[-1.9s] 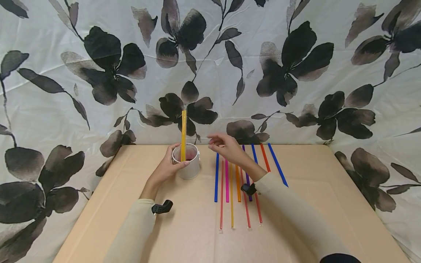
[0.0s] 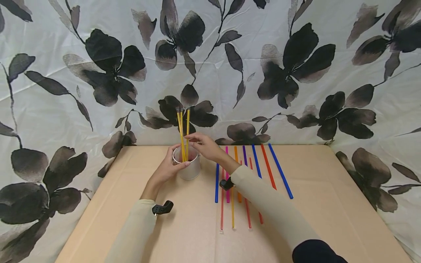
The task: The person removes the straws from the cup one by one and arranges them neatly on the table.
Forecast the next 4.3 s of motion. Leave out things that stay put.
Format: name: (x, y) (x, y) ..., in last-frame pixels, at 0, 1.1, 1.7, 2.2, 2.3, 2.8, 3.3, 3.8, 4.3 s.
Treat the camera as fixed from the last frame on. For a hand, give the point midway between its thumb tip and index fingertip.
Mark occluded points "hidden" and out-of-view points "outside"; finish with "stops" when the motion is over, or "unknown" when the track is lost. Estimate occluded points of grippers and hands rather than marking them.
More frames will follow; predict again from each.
yellow straw: (188, 135) (198, 132) (211, 125) (219, 125) (220, 126) (227, 132) (237, 143) (245, 153) (253, 165)
right hand: (186, 141) (195, 134) (208, 124) (215, 124) (217, 124) (225, 126) (236, 133) (244, 141) (251, 151)

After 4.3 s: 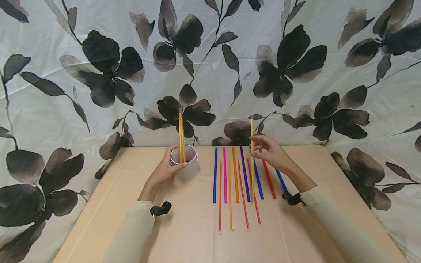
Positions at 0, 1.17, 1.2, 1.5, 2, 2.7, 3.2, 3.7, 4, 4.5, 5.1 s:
yellow straw: (253, 159) (265, 170) (265, 170) (266, 176) (266, 180) (265, 183) (264, 184) (264, 186) (264, 187) stops
right hand: (251, 146) (261, 160) (261, 161) (262, 166) (260, 170) (259, 173) (260, 174) (260, 177) stops

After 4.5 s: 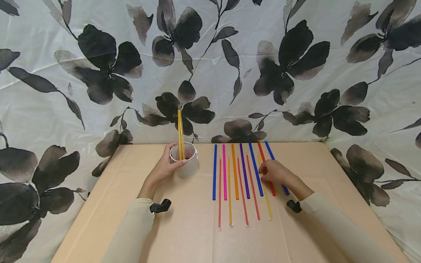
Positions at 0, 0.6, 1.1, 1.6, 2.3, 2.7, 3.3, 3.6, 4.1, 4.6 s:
right hand: (259, 177) (261, 178) (257, 168) (245, 155) (233, 147) (225, 144) (212, 142) (206, 141) (194, 139) (184, 140)

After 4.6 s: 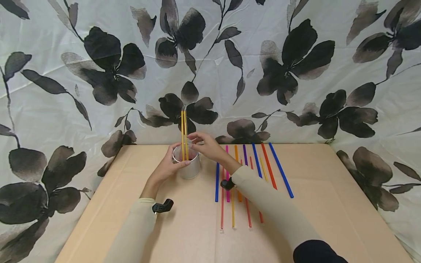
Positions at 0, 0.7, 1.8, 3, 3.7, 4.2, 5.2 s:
yellow straw: (186, 136) (186, 136) (193, 133) (209, 117) (219, 129) (235, 136) (263, 147)
right hand: (187, 142) (184, 143) (189, 139) (206, 116) (217, 124) (232, 130) (263, 137)

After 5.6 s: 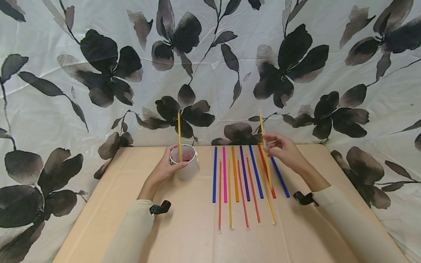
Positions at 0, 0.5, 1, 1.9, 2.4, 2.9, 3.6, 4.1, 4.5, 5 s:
yellow straw: (266, 153) (269, 163) (271, 179) (274, 194) (275, 195) (275, 195) (270, 204) stops
right hand: (265, 143) (269, 155) (273, 167) (272, 183) (272, 185) (272, 186) (273, 182) (263, 175) (249, 172) (233, 163)

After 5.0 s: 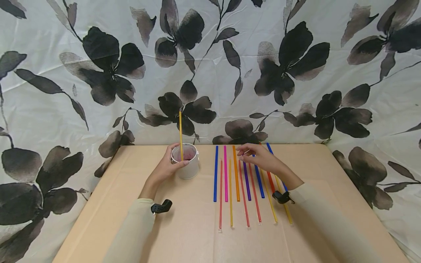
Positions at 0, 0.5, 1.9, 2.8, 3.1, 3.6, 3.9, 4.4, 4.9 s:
yellow straw: (181, 136) (181, 136) (181, 136) (180, 135) (183, 134) (188, 131) (189, 128) (199, 123) (212, 115)
right hand: (237, 154) (224, 150) (191, 134) (180, 142) (182, 140) (185, 137) (187, 133) (198, 118) (210, 113)

